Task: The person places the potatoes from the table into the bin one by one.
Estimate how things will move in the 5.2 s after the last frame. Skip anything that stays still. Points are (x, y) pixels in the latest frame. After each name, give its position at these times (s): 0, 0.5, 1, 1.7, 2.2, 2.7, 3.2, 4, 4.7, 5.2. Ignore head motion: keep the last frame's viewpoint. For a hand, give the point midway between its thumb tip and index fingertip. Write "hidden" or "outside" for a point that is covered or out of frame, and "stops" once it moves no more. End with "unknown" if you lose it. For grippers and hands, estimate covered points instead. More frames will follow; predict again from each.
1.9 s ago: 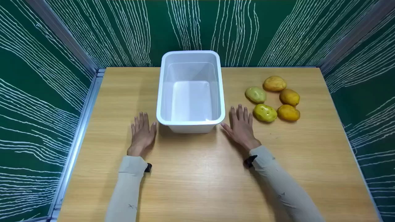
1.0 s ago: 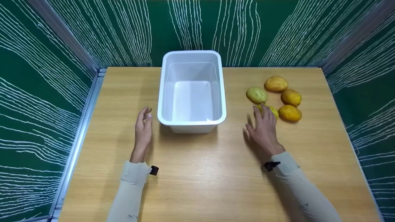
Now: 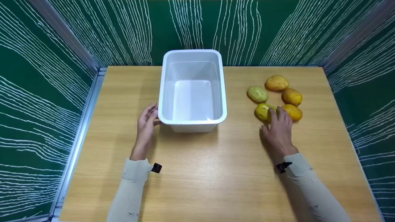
glossy yellow-green potato: (266, 112) (266, 112) (266, 112) (266, 112) (266, 112) (266, 112) (265, 109) (260, 102) (259, 85) (254, 75)
right hand: (274, 116) (276, 115) (276, 113) (275, 112) (275, 112) (275, 113) (274, 109) (268, 102) (269, 85) (264, 75)

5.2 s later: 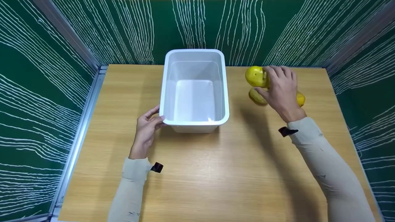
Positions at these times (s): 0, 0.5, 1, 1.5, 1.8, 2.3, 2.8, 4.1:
glossy yellow-green potato: (257, 77) (249, 75) (238, 72) (226, 72) (220, 69) (214, 66) (210, 67) (203, 71)
right hand: (268, 77) (259, 73) (247, 71) (234, 71) (228, 68) (222, 65) (218, 66) (211, 69)

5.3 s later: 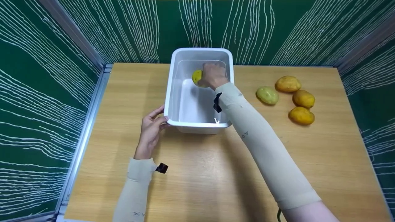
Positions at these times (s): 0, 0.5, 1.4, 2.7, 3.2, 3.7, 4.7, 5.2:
right hand: (209, 76) (206, 77) (202, 75) (204, 75) (210, 68) (222, 64) (266, 73) (276, 84)

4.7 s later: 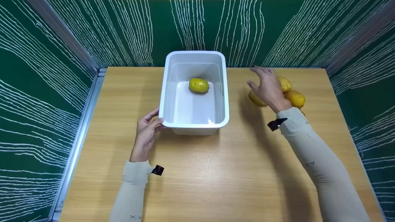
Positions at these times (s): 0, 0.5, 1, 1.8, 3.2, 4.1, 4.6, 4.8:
pale green potato: (258, 97) (258, 97) (258, 97) (259, 96) (259, 91) (249, 74) (244, 67) (240, 65)
right hand: (257, 74) (268, 85) (270, 93) (271, 97) (269, 91) (259, 75) (255, 69) (251, 67)

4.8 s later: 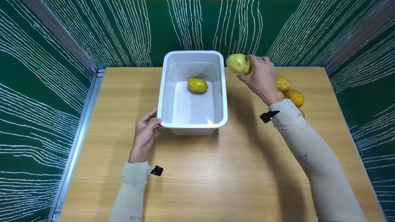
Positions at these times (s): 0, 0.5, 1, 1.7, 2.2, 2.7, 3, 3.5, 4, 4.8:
pale green potato: (238, 64) (229, 63) (222, 62) (212, 63) (205, 66) (201, 68) (198, 69) (194, 71) (188, 76) (185, 82)
right hand: (250, 66) (241, 64) (234, 63) (223, 65) (216, 67) (211, 68) (209, 70) (204, 71) (198, 76) (194, 82)

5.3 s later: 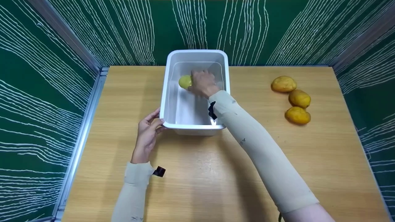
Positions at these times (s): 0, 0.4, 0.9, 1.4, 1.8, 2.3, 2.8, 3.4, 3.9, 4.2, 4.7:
pale green potato: (188, 82) (185, 83) (186, 82) (186, 82) (186, 85) (187, 95) stops
right hand: (196, 83) (194, 84) (194, 83) (196, 83) (197, 84) (200, 88) (207, 80) (222, 72) (246, 70) (256, 73) (276, 80)

